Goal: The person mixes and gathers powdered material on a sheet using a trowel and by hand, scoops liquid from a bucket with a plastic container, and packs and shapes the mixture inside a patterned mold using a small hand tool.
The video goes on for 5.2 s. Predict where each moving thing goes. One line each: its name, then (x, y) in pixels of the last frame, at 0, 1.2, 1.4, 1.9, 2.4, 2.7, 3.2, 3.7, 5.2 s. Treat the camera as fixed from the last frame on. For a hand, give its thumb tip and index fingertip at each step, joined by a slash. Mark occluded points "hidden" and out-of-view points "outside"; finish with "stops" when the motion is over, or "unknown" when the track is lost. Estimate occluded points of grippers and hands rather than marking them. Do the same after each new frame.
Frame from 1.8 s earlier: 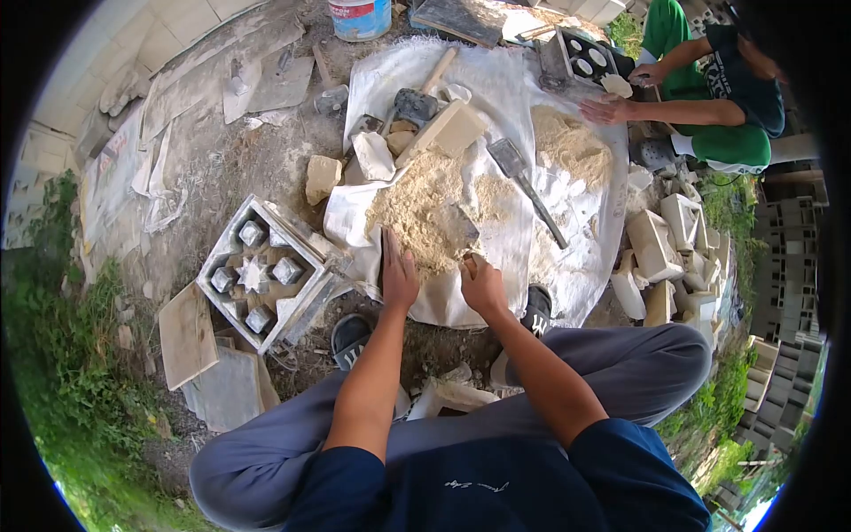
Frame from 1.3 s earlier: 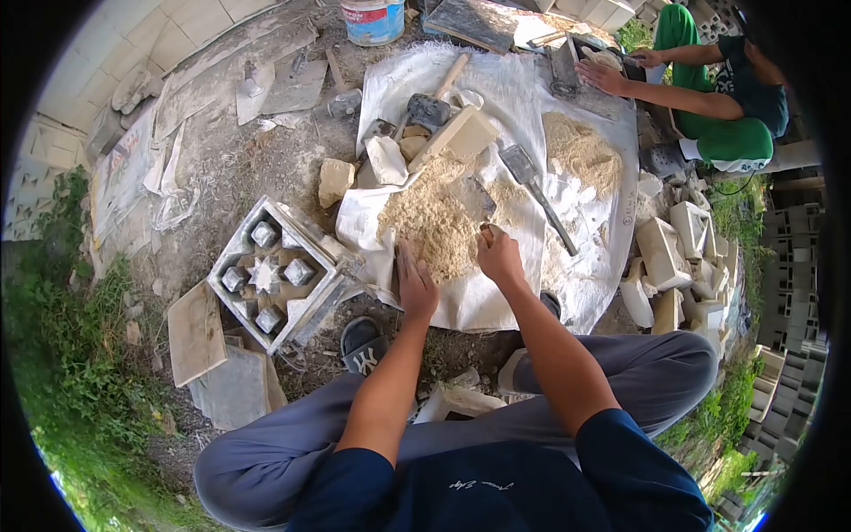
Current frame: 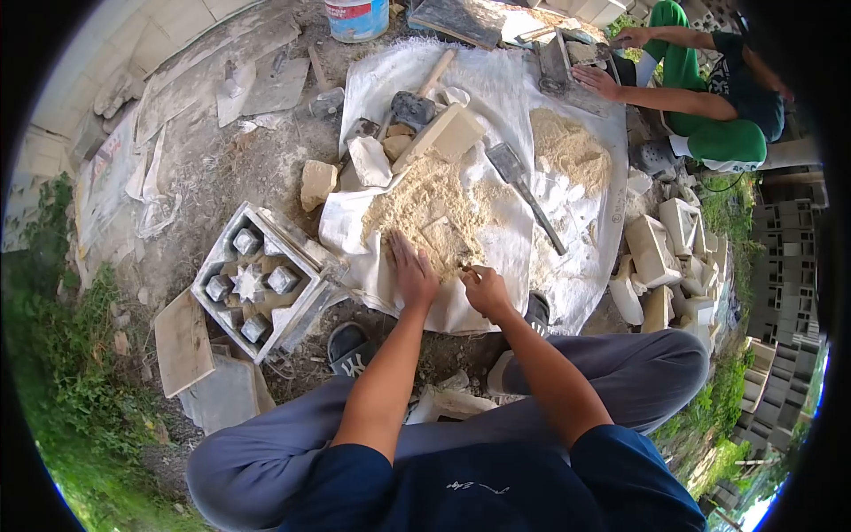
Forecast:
metal trowel with wooden handle: (451, 250) (488, 236) (496, 227) (523, 202) (513, 267) (507, 260) (460, 224) (462, 220) (465, 254)
left hand: (420, 246)/(395, 228) (442, 332)/(450, 295) (423, 313)/(444, 291) (425, 287)/(442, 259) (440, 314)/(459, 291) (433, 319)/(448, 289) (448, 327)/(455, 303) unknown
right hand: (461, 270)/(466, 269) (500, 255)/(506, 262) (509, 249)/(510, 258) (538, 230)/(536, 241) (522, 292)/(522, 288) (513, 285)/(518, 284) (467, 267)/(472, 245) (481, 256)/(478, 236) (465, 291)/(473, 287)

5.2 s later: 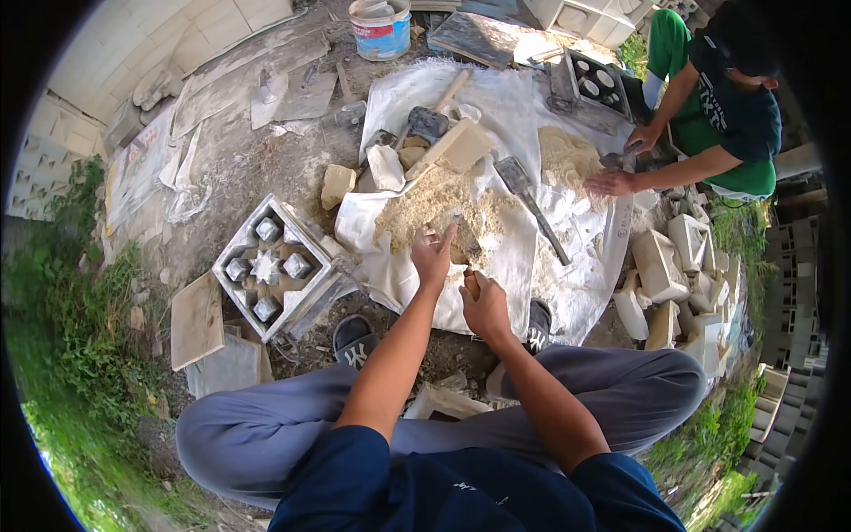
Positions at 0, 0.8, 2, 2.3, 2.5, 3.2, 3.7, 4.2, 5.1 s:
metal trowel with wooden handle: (465, 253) (496, 223) (467, 212) (444, 207) (423, 209) (455, 231) (443, 245) (449, 231) (454, 238)
left hand: (450, 222)/(433, 232) (435, 253)/(427, 249) (375, 222)/(368, 222) (365, 210)/(361, 211) (364, 207)/(361, 210) (360, 208)/(358, 209) (397, 261)/(381, 229) (395, 262)/(381, 232) (397, 253)/(388, 232)
right hand: (464, 287)/(472, 284) (492, 262)/(503, 241) (486, 253)/(487, 226) (475, 245)/(468, 217) (461, 244)/(447, 214) (492, 260)/(478, 236) (450, 261)/(454, 279) (459, 239)/(470, 263) (462, 242)/(470, 267)

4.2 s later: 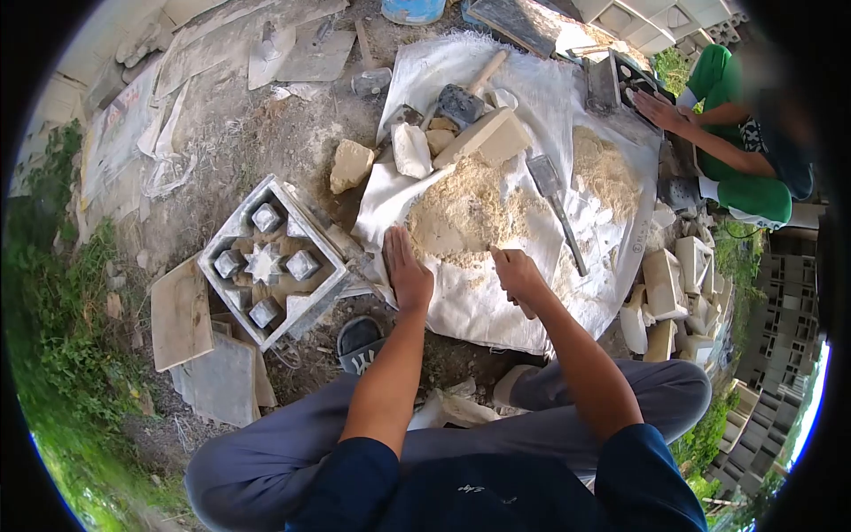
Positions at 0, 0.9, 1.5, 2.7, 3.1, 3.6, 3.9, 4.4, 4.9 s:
metal trowel with wooden handle: (481, 237) (481, 241) (464, 243) (494, 205) (510, 190) (494, 206) (503, 184) (478, 216) (492, 231)
right hand: (493, 248)/(499, 274) (489, 247)/(495, 274) (469, 251)/(481, 281) (505, 235)/(521, 233) (509, 223)/(516, 222) (502, 239)/(509, 238) (504, 208)/(513, 207) (481, 246)/(490, 244) (484, 257)/(488, 268)

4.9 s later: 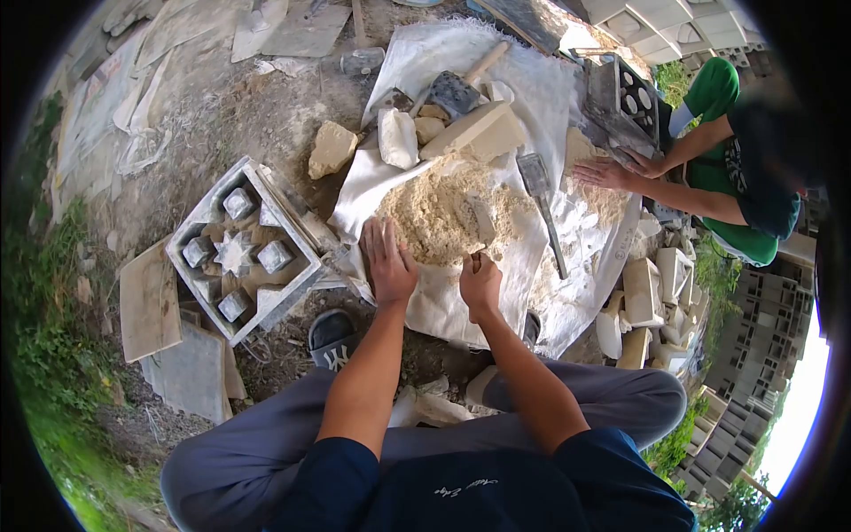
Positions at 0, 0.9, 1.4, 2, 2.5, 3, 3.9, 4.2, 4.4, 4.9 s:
metal trowel with wooden handle: (476, 229) (506, 236) (471, 257) (446, 234) (482, 213) (515, 246) (497, 245) (441, 240) (463, 226) (451, 256)
right hand: (467, 255)/(469, 267) (490, 258)/(488, 275) (454, 277)/(455, 290) (442, 264)/(447, 275) (475, 241)/(477, 259) (503, 262)/(496, 280) (486, 261)/(479, 275) (437, 264)/(438, 278) (457, 253)/(459, 265) (457, 263)/(456, 283)

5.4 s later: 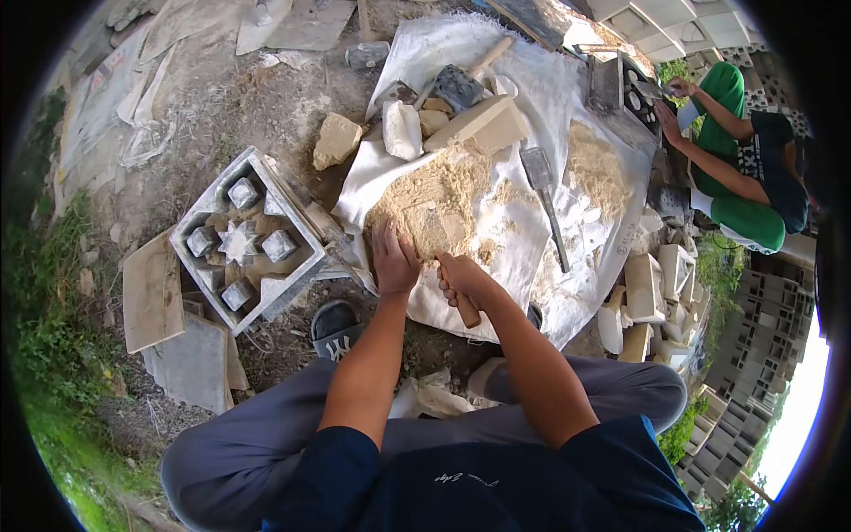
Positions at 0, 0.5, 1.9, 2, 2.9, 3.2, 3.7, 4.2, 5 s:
metal trowel with wooden handle: (435, 246) (429, 228) (462, 224) (453, 209) (460, 241) (471, 244) (458, 237) (474, 232) (499, 202)
right hand: (436, 249)/(443, 276) (429, 236)/(439, 263) (471, 237)/(476, 225) (468, 228)/(471, 219) (477, 251)/(477, 246) (479, 260)/(480, 264) (468, 254)/(473, 268) (483, 240)/(490, 259) (520, 245)/(522, 222)

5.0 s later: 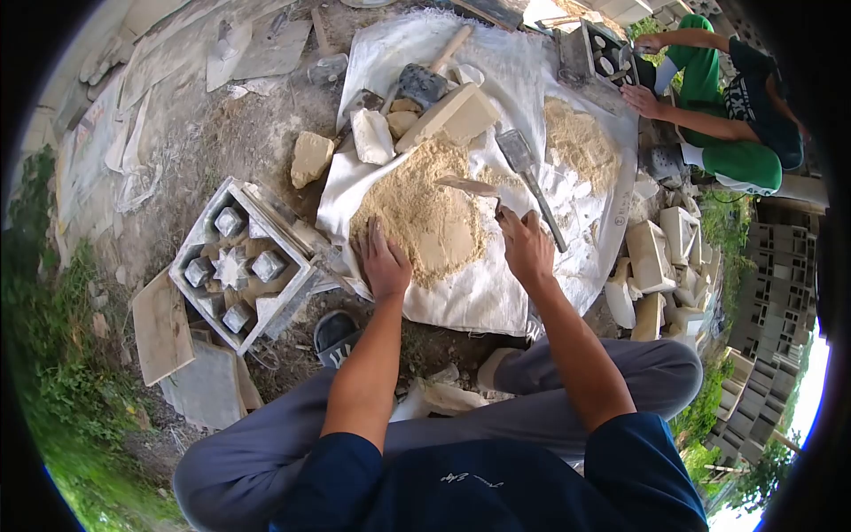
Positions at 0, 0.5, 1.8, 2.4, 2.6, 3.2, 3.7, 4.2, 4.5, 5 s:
metal trowel with wooden handle: (477, 190) (463, 202) (494, 240) (551, 200) (569, 191) (516, 219) (504, 212) (480, 221) (432, 235) (461, 200)
white woven sack sheet: (436, 177) (436, 177) (436, 177) (463, 159) (459, 154) (463, 187) (457, 181) (456, 176) (456, 176) (447, 180)
left hand: (392, 239)/(377, 216) (392, 238)/(378, 216) (449, 270)/(433, 239) (421, 255)/(444, 229) (425, 275)/(445, 247) (426, 239)/(392, 203) (360, 213)/(341, 204) (372, 216)/(358, 218) (353, 200)/(348, 215) (340, 212)/(323, 201)
right hand: (506, 231)/(504, 207) (463, 242)/(468, 218) (476, 271)/(477, 262) (538, 237)/(530, 225) (556, 236)/(548, 220) (515, 258)/(510, 254) (504, 253)/(500, 250) (481, 251)/(477, 248) (444, 267)/(440, 264) (459, 225)/(459, 224)

